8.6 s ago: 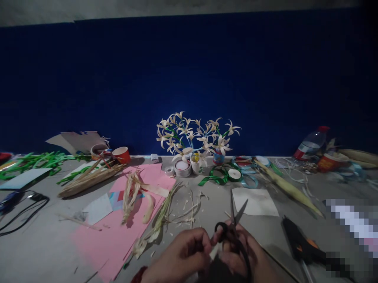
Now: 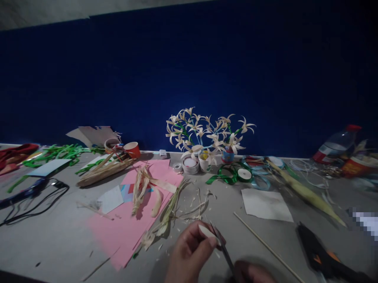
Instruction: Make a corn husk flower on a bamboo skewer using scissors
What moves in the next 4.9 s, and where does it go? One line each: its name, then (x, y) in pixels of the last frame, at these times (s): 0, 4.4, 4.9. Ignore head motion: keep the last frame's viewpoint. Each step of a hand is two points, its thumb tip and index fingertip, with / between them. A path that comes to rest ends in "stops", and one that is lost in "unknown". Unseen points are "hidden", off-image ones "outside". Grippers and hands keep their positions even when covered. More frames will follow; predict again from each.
small pale corn husk piece: (209, 234) (219, 249) (226, 259)
left hand: (218, 235)/(217, 242) (224, 249)/(217, 262) unknown

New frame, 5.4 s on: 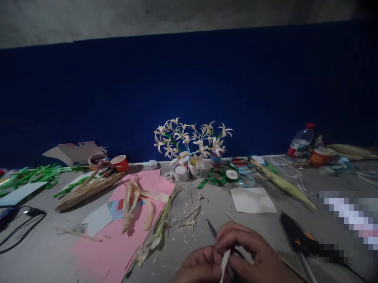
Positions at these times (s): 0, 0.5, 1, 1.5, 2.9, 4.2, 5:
small pale corn husk piece: (225, 263) (220, 254) (232, 248) (239, 247) (242, 242) (231, 255) (236, 249)
left hand: (222, 269)/(221, 271) (218, 254)/(214, 264) (206, 247)/(211, 252) (204, 243)/(211, 256) (218, 243)/(225, 256) (219, 254)/(225, 269) (221, 259)/(228, 276)
right hand: (229, 259)/(220, 256) (224, 251)/(226, 263) (234, 245)/(238, 262) (244, 244)/(247, 258) (248, 243)/(249, 252) (235, 248)/(231, 259) (247, 241)/(246, 249)

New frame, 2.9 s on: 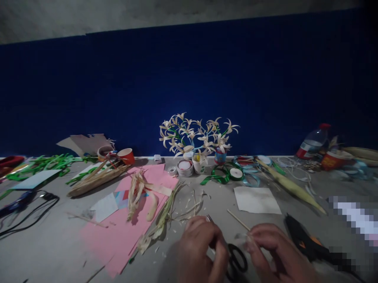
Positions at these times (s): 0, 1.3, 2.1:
small pale corn husk piece: (243, 238) (231, 251) (236, 245)
left hand: (219, 237)/(225, 250) (219, 248)/(224, 263) (221, 253)/(227, 270)
right hand: (250, 240)/(250, 249) (236, 244)/(231, 255) (248, 239)/(247, 246)

